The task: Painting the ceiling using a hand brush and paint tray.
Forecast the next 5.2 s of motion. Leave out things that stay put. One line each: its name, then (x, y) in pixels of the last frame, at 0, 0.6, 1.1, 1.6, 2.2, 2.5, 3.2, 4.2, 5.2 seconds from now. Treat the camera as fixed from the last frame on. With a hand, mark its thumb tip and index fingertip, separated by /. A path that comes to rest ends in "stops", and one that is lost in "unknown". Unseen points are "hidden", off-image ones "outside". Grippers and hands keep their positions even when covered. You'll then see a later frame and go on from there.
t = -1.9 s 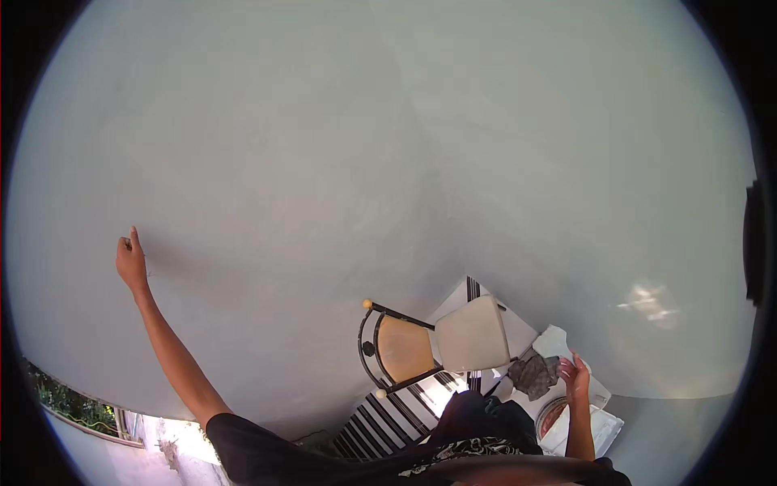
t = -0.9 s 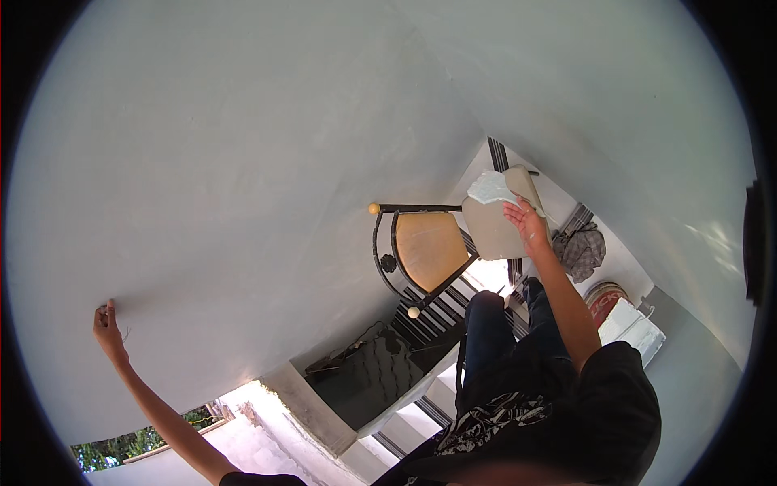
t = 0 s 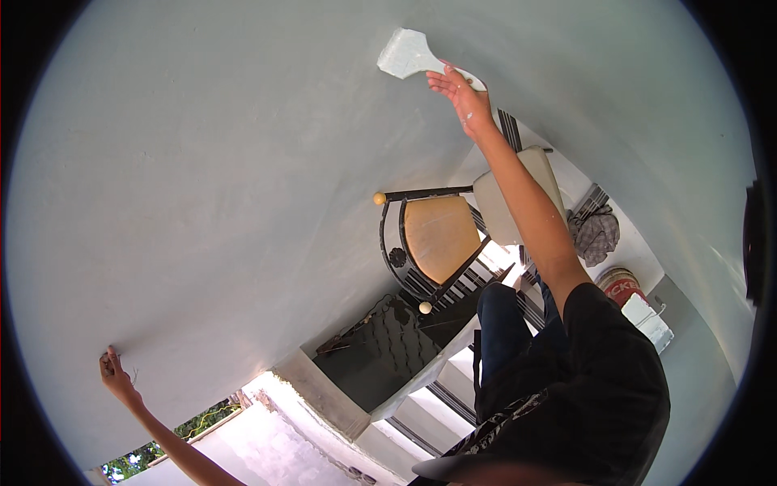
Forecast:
white paint brush: (420, 60) (446, 78) (413, 40) (443, 42) (423, 0) (457, 52) outside outside hidden
right hand: (448, 67)/(438, 63) (464, 82)/(458, 80) (442, 50)/(432, 49) (455, 43)/(451, 47) (453, 5)/(441, 5) (467, 50)/(462, 52) outside (436, 1)/(452, 7) unknown

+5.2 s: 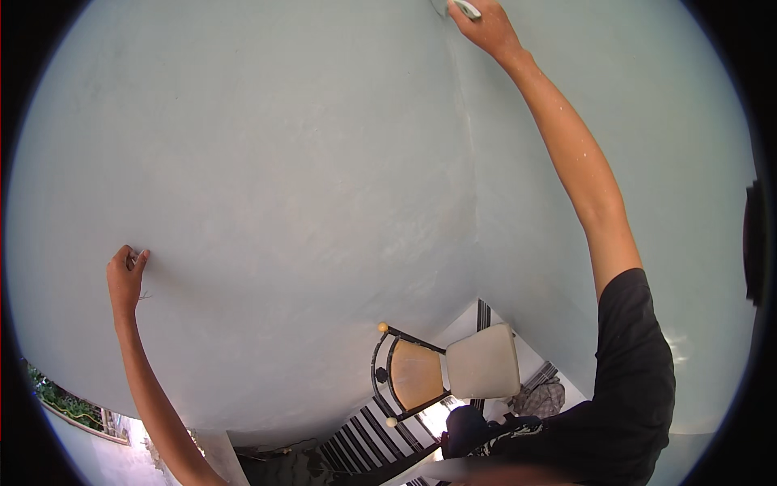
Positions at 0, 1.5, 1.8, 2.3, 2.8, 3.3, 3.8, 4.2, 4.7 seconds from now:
white paint brush: (463, 6) (462, 99) (474, 135) (470, 131) (457, 81) (464, 87) (476, 198) (454, 112) (444, 48)
right hand: (452, 5)/(453, 5) (477, 121)/(471, 103) (488, 137)/(482, 137) (488, 141)/(479, 142) (476, 65)/(466, 78) (482, 95)/(472, 95) (488, 191)/(480, 199) (470, 101)/(461, 113) outside

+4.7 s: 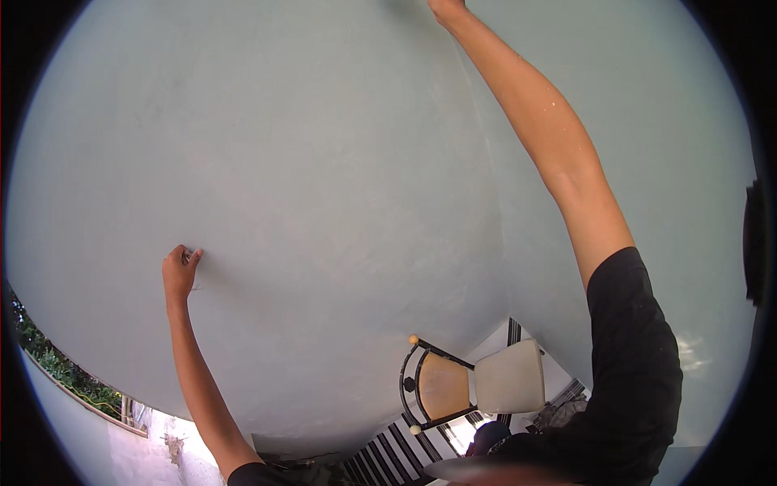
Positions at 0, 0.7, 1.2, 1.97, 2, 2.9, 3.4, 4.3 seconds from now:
white paint brush: (457, 79) outside outside (446, 54) (451, 64) (437, 82) (408, 7) (446, 34)
right hand: outside outside outside (462, 52)/(452, 57) (467, 66)/(456, 71) (446, 95)/(454, 97) outside/(433, 5) (450, 45)/(449, 30)

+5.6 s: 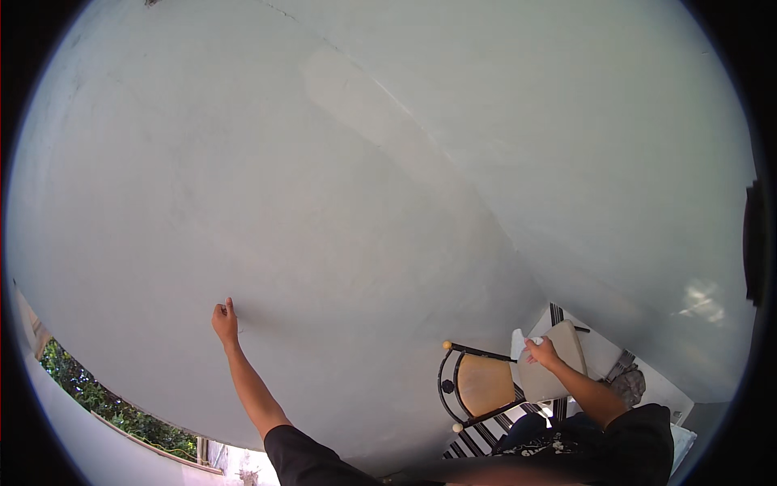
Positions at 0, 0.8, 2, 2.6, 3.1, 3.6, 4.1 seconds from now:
white paint brush: (523, 344) (599, 381) (596, 390) (320, 238) (429, 302) (559, 373) (541, 389)
left hand: (228, 298)/(228, 314) (237, 331)/(228, 323) (249, 317)/(236, 321) (232, 318)/(236, 320) (231, 320)/(235, 320) (229, 323)/(231, 325) (221, 322)/(222, 327)
right hand: (525, 340)/(529, 344) (607, 378)/(605, 381) (607, 387)/(602, 391) (331, 241)/(331, 241) (440, 296)/(439, 301) (567, 366)/(565, 372) (546, 384)/(545, 388)

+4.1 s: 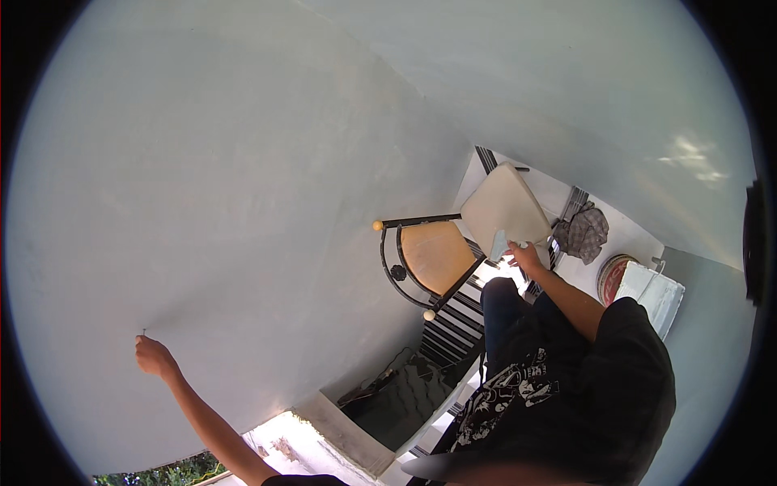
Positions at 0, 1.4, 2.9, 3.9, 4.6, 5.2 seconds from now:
white paint brush: (504, 247) (410, 129) (398, 114) (367, 97) (372, 100) (376, 101)
left hand: (142, 342)/(146, 346) (132, 360)/(131, 364) (129, 362)/(128, 364) (139, 356)/(140, 360) (146, 349)/(150, 349) (147, 342)/(152, 342)
right hand: (509, 241)/(509, 245) (422, 129)/(418, 131) (399, 117)/(397, 126) (373, 98)/(371, 109) outside (377, 93)/(380, 100)

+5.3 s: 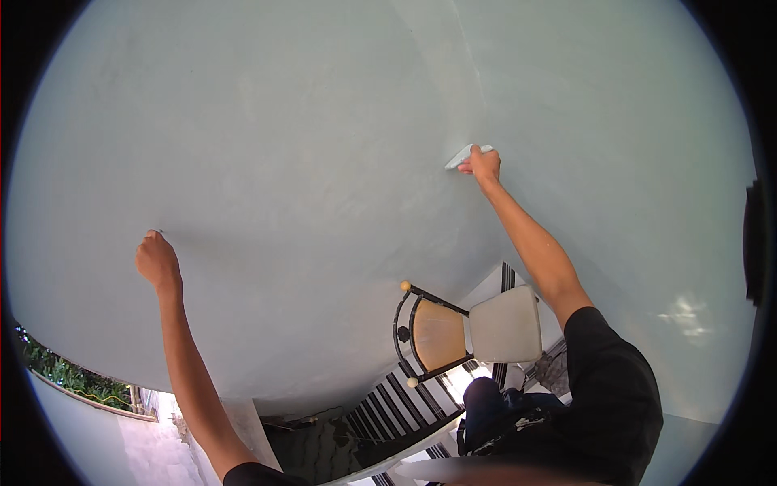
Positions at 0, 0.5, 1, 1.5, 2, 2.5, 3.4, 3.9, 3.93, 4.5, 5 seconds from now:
white paint brush: (464, 154) outside hidden hidden hidden hidden hidden outside outside outside (419, 23)
right hand: (474, 149)/(469, 157) outside outside outside outside outside outside outside outside outside (429, 31)/(438, 43)

